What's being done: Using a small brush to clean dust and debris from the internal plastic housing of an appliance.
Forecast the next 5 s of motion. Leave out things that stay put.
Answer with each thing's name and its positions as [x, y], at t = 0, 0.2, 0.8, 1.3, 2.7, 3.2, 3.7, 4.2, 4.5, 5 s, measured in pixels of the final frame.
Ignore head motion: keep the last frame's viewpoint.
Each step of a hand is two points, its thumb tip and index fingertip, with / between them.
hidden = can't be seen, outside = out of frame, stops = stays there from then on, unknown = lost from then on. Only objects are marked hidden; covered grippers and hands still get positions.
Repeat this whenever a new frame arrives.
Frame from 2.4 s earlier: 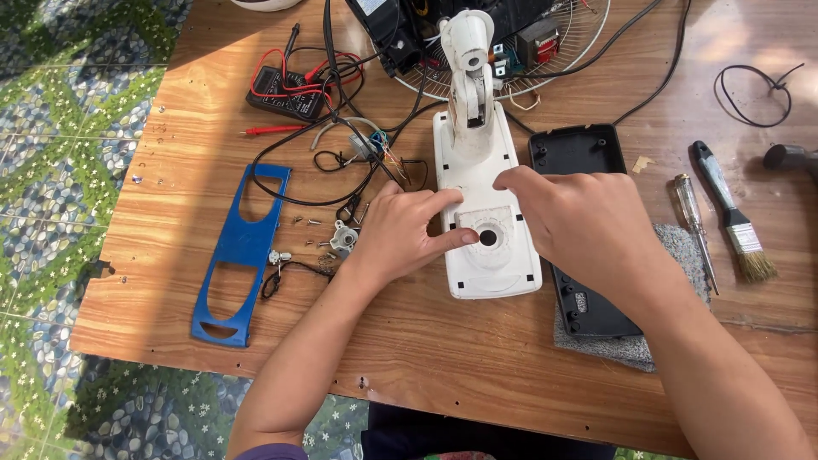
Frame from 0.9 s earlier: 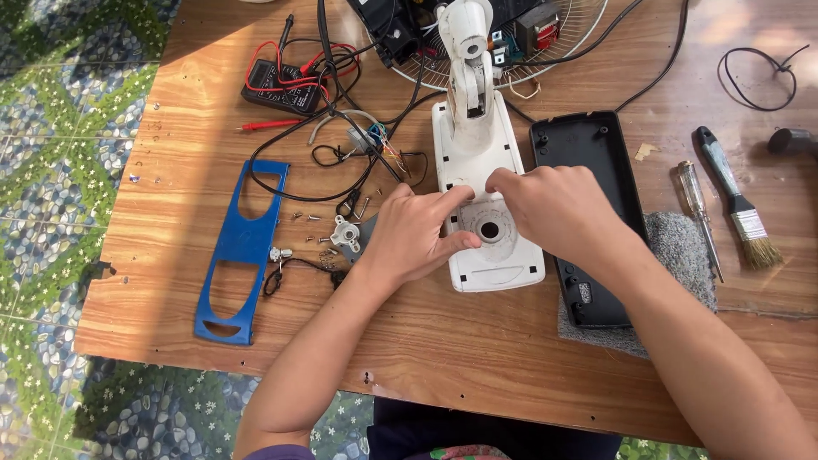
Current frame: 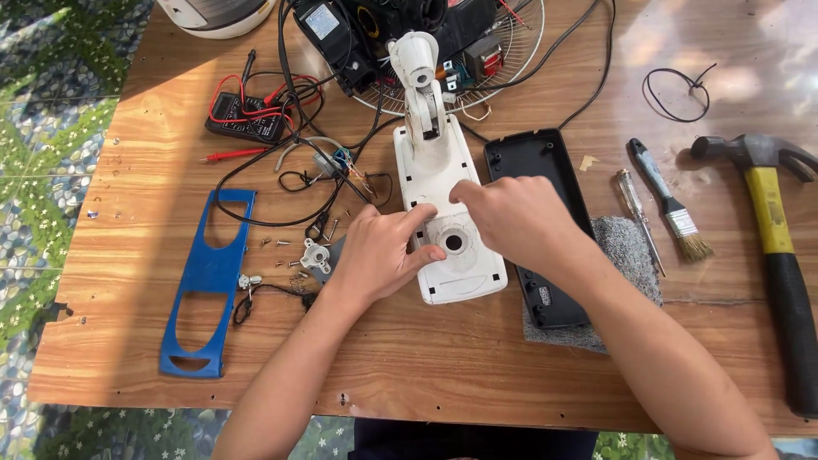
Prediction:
left hand: [448, 259]/[433, 218] [449, 259]/[433, 219] [449, 249]/[430, 216] [442, 245]/[421, 217] [435, 249]/[415, 187] [442, 255]/[433, 218] [440, 253]/[434, 217] [441, 254]/[434, 209] [442, 257]/[433, 204] [439, 247]/[429, 220]
right hand: [478, 203]/[463, 202] [477, 201]/[467, 202] [498, 184]/[486, 192] [496, 188]/[484, 196] [491, 190]/[468, 182] [490, 208]/[480, 201] [486, 208]/[478, 207] [485, 210]/[472, 206] [485, 210]/[473, 210] [536, 169]/[542, 177]

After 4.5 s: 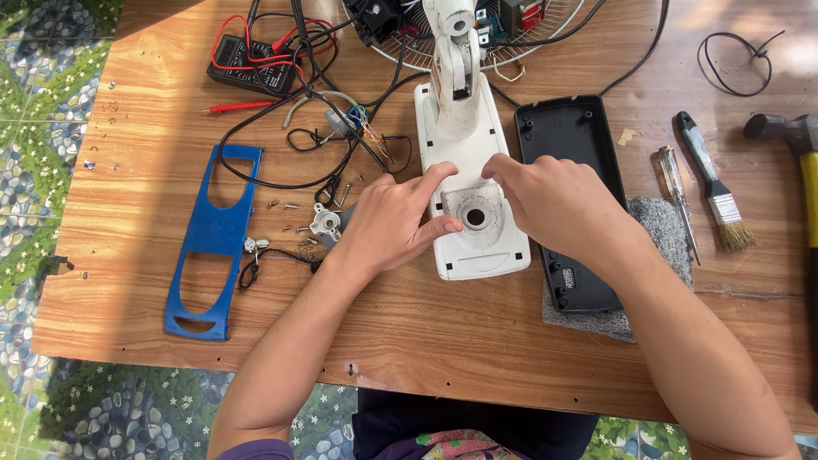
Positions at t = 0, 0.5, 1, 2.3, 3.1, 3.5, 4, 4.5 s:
left hand: [465, 228]/[457, 169] [463, 217]/[451, 186] [465, 214]/[450, 189] [464, 204]/[433, 198] [464, 203]/[434, 198] [464, 203]/[435, 198] [462, 205]/[427, 205] [465, 199]/[439, 202]
right hand: [515, 178]/[500, 177] [580, 135]/[583, 145] [544, 188]/[504, 171] [525, 188]/[504, 185] [527, 186]/[507, 182] [526, 190]/[505, 183] [566, 369]/[556, 376] [687, 434]/outside

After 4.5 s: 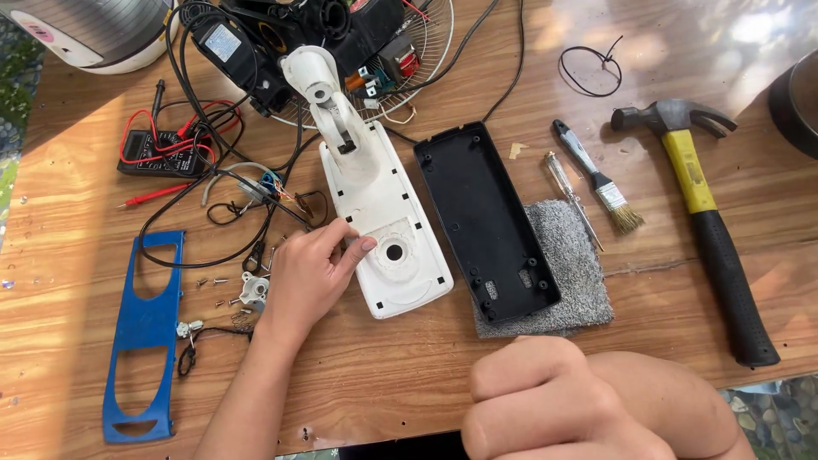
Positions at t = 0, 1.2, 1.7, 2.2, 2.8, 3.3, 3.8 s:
left hand: [370, 243]/[351, 249] [365, 246]/[343, 253] [366, 246]/[346, 252] [366, 246]/[345, 253] [367, 248]/[348, 245] [372, 251]/[340, 253] [374, 253]/[341, 275]
right hand: [499, 435]/outside [496, 86]/[515, 182] [484, 97]/[473, 99] [416, 169]/[417, 166] [403, 204]/[399, 197] [401, 211]/[395, 197] [391, 231]/[387, 213]

